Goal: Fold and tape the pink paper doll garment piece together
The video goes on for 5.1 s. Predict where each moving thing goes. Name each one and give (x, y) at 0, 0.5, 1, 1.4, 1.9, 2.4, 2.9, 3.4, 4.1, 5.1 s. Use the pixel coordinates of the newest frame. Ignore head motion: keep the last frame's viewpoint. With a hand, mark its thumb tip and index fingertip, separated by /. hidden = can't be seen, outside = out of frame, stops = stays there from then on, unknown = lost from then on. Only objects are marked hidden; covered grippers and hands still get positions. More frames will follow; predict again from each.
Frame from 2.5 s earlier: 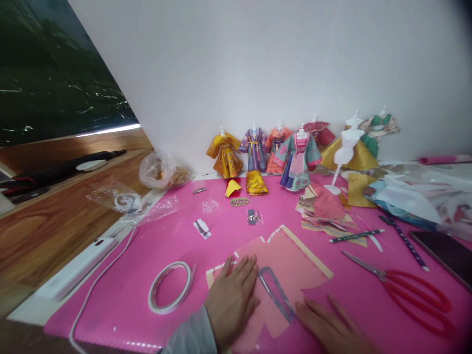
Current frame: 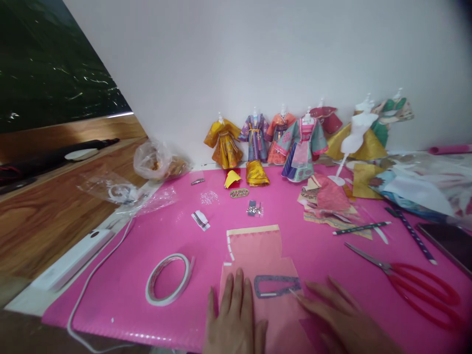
left hand: (253, 314)/(249, 281) (263, 321)/(257, 283) (259, 315)/(257, 283) (259, 312)/(257, 283) (258, 315)/(258, 283) (258, 312)/(258, 282) (259, 312)/(258, 283) (260, 311)/(261, 282) stops
right hand: (321, 325)/(298, 304) (312, 303)/(294, 283) (272, 276)/(278, 282) (271, 280)/(276, 285) (270, 279)/(275, 285) (269, 279)/(274, 286) (270, 279)/(275, 287) (272, 279)/(274, 286) (272, 278)/(273, 285) (274, 275)/(274, 283)

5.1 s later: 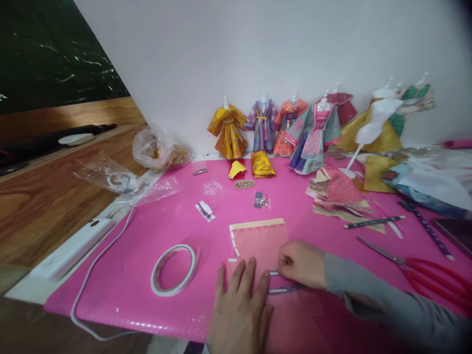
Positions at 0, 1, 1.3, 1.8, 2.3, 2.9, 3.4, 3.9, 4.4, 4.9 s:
pink paper doll garment piece: (269, 286) (268, 286) (268, 286) (270, 287) (288, 267) (286, 253) (292, 260) (291, 256) (293, 256) (288, 257)
small white tape strip: (274, 272) (276, 273) (275, 274) (275, 275) (293, 262) (294, 248) (302, 262) (299, 253) (300, 252) (295, 257)
right hand: (283, 268)/(282, 275) (291, 297)/(271, 275) (297, 295)/(280, 278) (291, 265)/(271, 256) (306, 256)/(292, 236) (327, 255)/(310, 242) (324, 253)/(308, 243) (313, 256)/(303, 239) (314, 268)/(300, 268) (311, 265)/(304, 245)

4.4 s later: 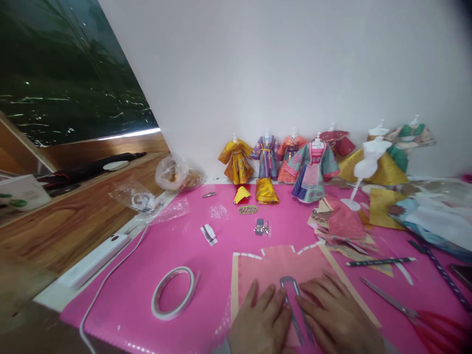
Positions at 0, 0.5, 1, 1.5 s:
left hand: (298, 351)/(292, 306) (270, 323)/(275, 286) (268, 313)/(274, 281) (186, 301)/(186, 295)
right hand: (309, 307)/(295, 306) (309, 305)/(303, 281) (309, 300)/(305, 275) (318, 301)/(311, 287)

